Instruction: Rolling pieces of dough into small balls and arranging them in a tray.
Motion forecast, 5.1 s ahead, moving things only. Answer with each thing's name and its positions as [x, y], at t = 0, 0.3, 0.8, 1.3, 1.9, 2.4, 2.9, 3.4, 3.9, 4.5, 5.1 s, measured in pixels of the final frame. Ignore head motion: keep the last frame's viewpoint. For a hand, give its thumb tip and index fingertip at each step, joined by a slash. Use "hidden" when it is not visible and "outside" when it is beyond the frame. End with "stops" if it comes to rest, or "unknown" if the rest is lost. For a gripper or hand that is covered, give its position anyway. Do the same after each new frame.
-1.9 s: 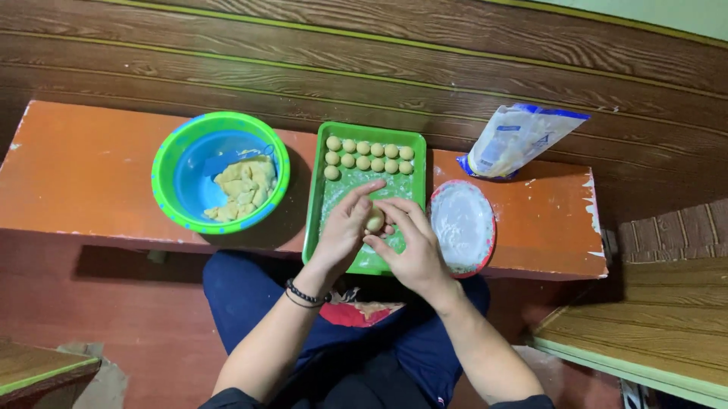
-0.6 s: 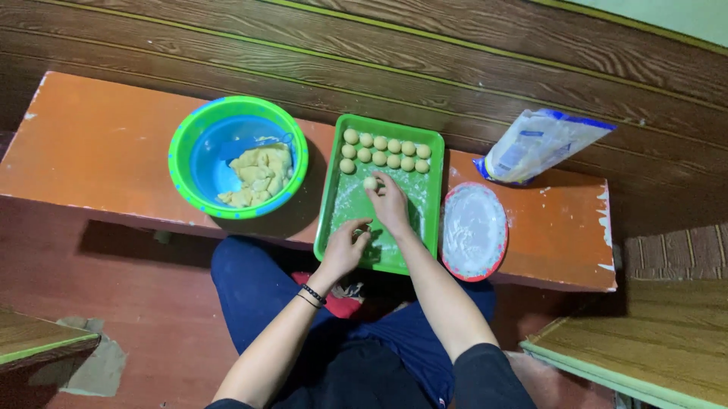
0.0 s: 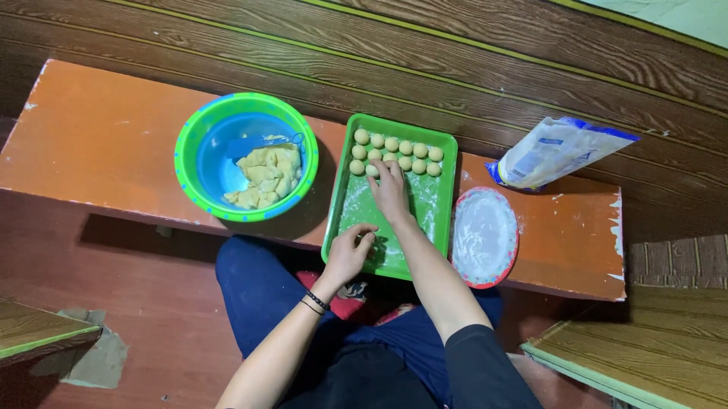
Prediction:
blue plastic dough scraper: [259, 142] [259, 142] [259, 142] [259, 142] [246, 118] [253, 112] [254, 114] [253, 123] [254, 144] [244, 148] [241, 152]
left hand: [371, 237]/[376, 230] [370, 236]/[376, 231] [366, 233]/[373, 228] [248, 173]/[243, 160] [274, 147]/[242, 149] [266, 143]/[234, 148] [258, 152]/[238, 151] [257, 152]/[237, 144] [244, 154]/[239, 153] [230, 157]/[235, 154] [229, 160]/[229, 156]
right hand: [369, 177]/[372, 162] [369, 178]/[371, 163] [369, 178]/[370, 161] [282, 157]/[272, 130] [285, 144]/[273, 125] [281, 142]/[273, 125] [282, 143]/[275, 127] [285, 146]/[277, 132] [280, 159]/[273, 155] [267, 163]/[265, 168] [262, 168]/[265, 174]

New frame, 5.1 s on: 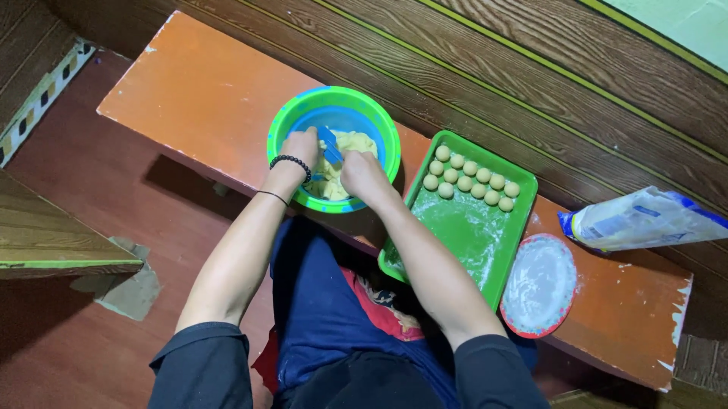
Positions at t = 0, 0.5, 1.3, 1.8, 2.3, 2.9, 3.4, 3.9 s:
blue plastic dough scraper: [329, 145] [326, 154] [329, 161] [326, 171] stops
piece of yellow dough: hidden hidden hidden hidden [437, 211] [491, 261] [482, 247] [473, 238]
left hand: [312, 149]/[312, 145] [310, 150]/[310, 147] [313, 152]/[312, 148] [310, 140]/[310, 125] [436, 220]/[432, 205] [496, 285]/[487, 247] [477, 255]/[478, 254] [468, 250]/[469, 248]
right hand: [345, 165]/[343, 171] [342, 172]/[340, 173] [349, 176]/[346, 181] [350, 184]/[348, 187] [444, 223]/[445, 209] [492, 256]/[488, 248] [485, 251]/[487, 239] [475, 242]/[475, 233]

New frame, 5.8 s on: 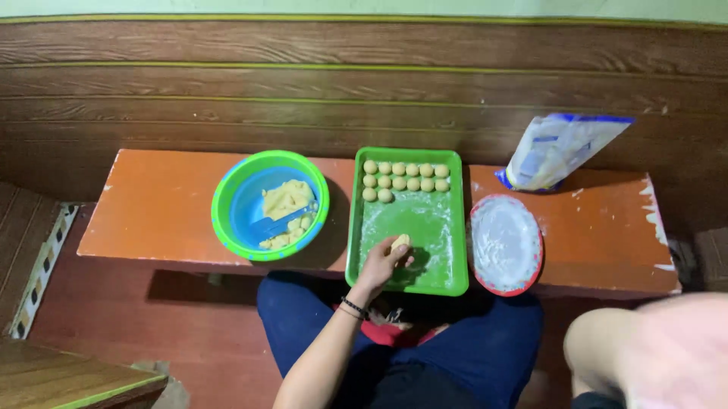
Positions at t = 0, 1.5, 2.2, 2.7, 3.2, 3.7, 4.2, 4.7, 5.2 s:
piece of yellow dough: [400, 242] [406, 231] [405, 223] [407, 234] stops
left hand: [405, 244]/[406, 238] [404, 250]/[398, 228] [415, 245]/[406, 226] [400, 266]/[406, 237] [409, 255]/[407, 234] [414, 254]/[405, 235] [406, 255]/[405, 237] [407, 267]/[404, 241] [393, 252]/[402, 230]

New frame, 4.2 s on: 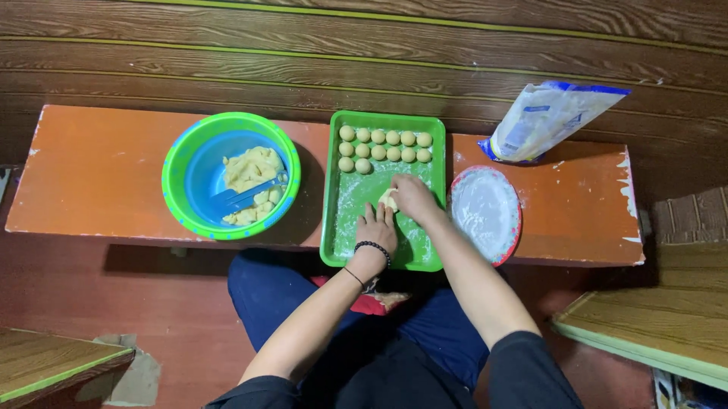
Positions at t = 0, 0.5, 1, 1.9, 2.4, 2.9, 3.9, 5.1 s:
left hand: [389, 228]/[387, 208] [390, 239]/[386, 213] [376, 226]/[386, 202] [405, 233]/[394, 206] [394, 225]/[394, 204] [388, 248]/[391, 211] [386, 226]/[387, 206] [380, 235]/[388, 207]
right hand: [395, 195]/[395, 193] [406, 236]/[390, 217] [401, 207]/[402, 198] [390, 191]/[390, 188] [401, 201]/[388, 197] [407, 222]/[392, 201] [390, 201]/[390, 197] [395, 210]/[404, 203]

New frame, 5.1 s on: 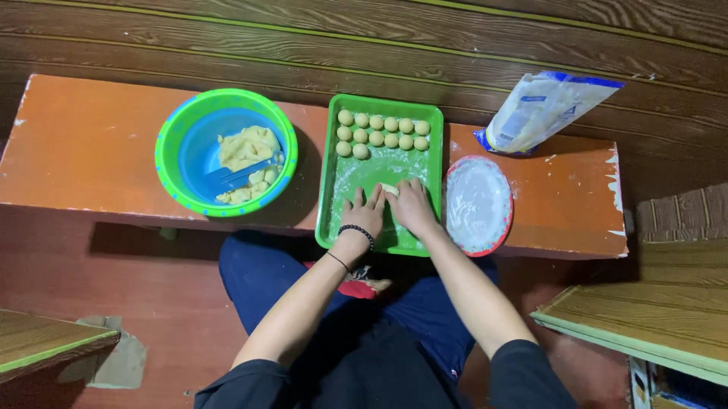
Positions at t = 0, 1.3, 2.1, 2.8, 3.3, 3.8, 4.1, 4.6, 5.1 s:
left hand: [373, 220]/[382, 193] [383, 230]/[382, 197] [374, 217]/[383, 194] [377, 213]/[384, 196] [386, 233]/[385, 198] [361, 228]/[381, 199] [370, 221]/[381, 198] [374, 215]/[374, 211] [389, 212]/[388, 191]
right hand: [388, 196]/[398, 190] [405, 207]/[385, 189] [387, 188]/[386, 178] [385, 195]/[385, 193] [387, 193]/[385, 186] [392, 214]/[386, 208] [385, 210]/[392, 200] [391, 188]/[387, 181] [383, 180]/[384, 177]

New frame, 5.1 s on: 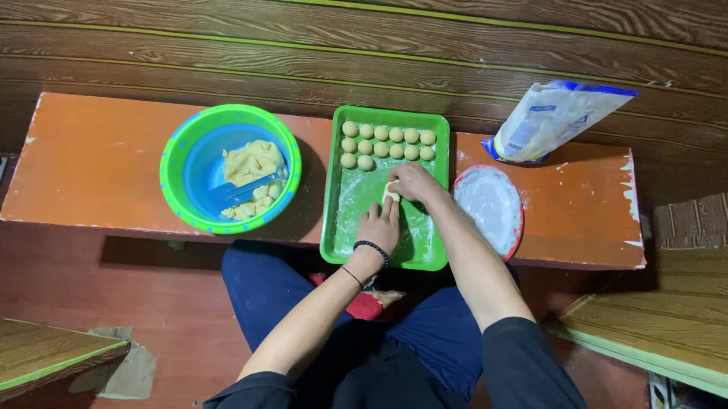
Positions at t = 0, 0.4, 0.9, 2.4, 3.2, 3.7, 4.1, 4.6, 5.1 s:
piece of yellow dough: [391, 193] [391, 190] [391, 195] [390, 197] [400, 195] [399, 201] [390, 206] [399, 199] [395, 216]
left hand: [396, 221]/[396, 200] [396, 224]/[398, 198] [395, 230]/[398, 206] [387, 247]/[395, 218] [389, 218]/[401, 197] [392, 213]/[391, 206] [381, 202]/[378, 203] [390, 189]/[394, 186] [381, 178]/[404, 194]
right hand: [390, 188]/[392, 184] [394, 180]/[395, 184] [415, 212]/[390, 192] [401, 219]/[393, 196] [406, 208]/[403, 189] [397, 208]/[395, 197] [390, 199]/[394, 196] [403, 190]/[404, 187] [386, 230]/[393, 196]

